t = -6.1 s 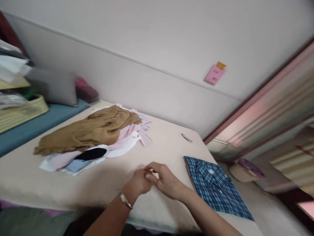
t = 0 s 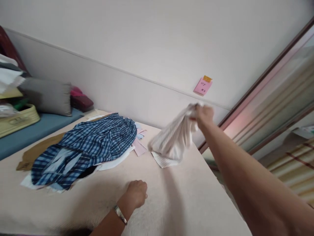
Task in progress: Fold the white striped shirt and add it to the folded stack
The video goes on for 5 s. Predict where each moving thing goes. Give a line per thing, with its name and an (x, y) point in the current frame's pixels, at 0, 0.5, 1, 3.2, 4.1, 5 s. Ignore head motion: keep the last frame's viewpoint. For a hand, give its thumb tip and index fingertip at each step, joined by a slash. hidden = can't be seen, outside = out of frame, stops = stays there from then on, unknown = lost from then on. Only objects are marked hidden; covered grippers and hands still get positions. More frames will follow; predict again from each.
white striped shirt: hidden (145, 139) (155, 154) (161, 166) (165, 158) (163, 159)
left hand: (145, 195)/(145, 192) (140, 189)/(138, 187) (131, 173)/(128, 175) (130, 159)/(125, 160) (124, 153)/(121, 155) (136, 179)/(140, 179)

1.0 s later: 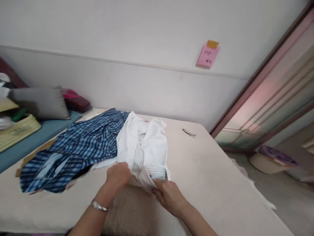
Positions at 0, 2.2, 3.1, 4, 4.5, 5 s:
white striped shirt: (143, 147) (151, 160) (155, 151) (156, 152) (160, 155) (157, 155)
left hand: (126, 170)/(126, 172) (125, 155)/(120, 157) (116, 150)/(113, 152) (133, 176)/(137, 175) (134, 176)/(136, 178) (133, 171)/(124, 176)
right hand: (155, 191)/(155, 192) (171, 169)/(175, 175) (193, 165)/(193, 167) (195, 175)/(186, 167) (191, 184)/(196, 189) (183, 177)/(190, 182)

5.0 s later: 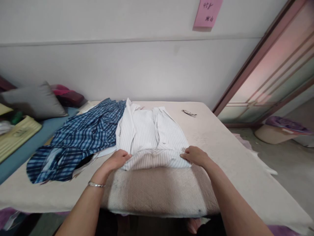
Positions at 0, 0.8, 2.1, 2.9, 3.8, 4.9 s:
left hand: (133, 155)/(124, 161) (129, 151)/(128, 153) (128, 150)/(127, 154) (130, 145)/(128, 153) (132, 147)/(127, 154) (132, 148)/(127, 154)
right hand: (182, 155)/(189, 159) (182, 153)/(184, 157) (182, 156)/(182, 159) stops

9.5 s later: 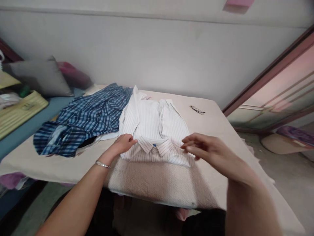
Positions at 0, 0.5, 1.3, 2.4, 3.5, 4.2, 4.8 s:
white striped shirt: (152, 128) (153, 129) (153, 132) hidden (170, 135) (169, 145) (167, 144)
left hand: (137, 140)/(132, 144) (133, 142)/(130, 146) (123, 146)/(124, 148) outside/(22, 167) (130, 158)/(137, 157) (126, 177)/(133, 173) (146, 155)/(147, 144)
right hand: (184, 145)/(182, 142) (182, 155)/(182, 152) (186, 160)/(189, 166) unknown

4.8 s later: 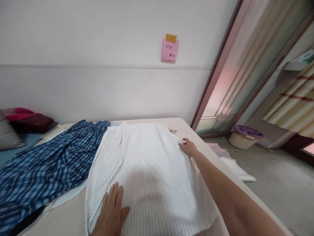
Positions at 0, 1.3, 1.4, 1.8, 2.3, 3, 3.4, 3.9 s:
white striped shirt: (147, 180) (146, 184) (146, 182) (143, 175) (142, 178) (143, 189) (142, 183) (140, 165)
left hand: (124, 206)/(123, 189) (126, 205)/(122, 188) (125, 204)/(122, 188) outside outside (97, 190)/(91, 186) (97, 199)/(92, 195) (98, 208)/(98, 198)
right hand: (180, 143)/(182, 141) (218, 179)/(219, 179) (218, 178)/(223, 179) (213, 190)/(223, 184) (220, 199)/(228, 189) outside/(160, 235) (108, 161)/(111, 163) (102, 143)/(105, 143)

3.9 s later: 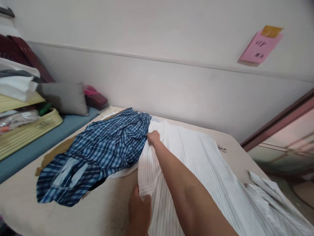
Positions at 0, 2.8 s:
white striped shirt: (191, 174) (196, 184)
right hand: (149, 134)/(150, 134) (176, 136)/(181, 134)

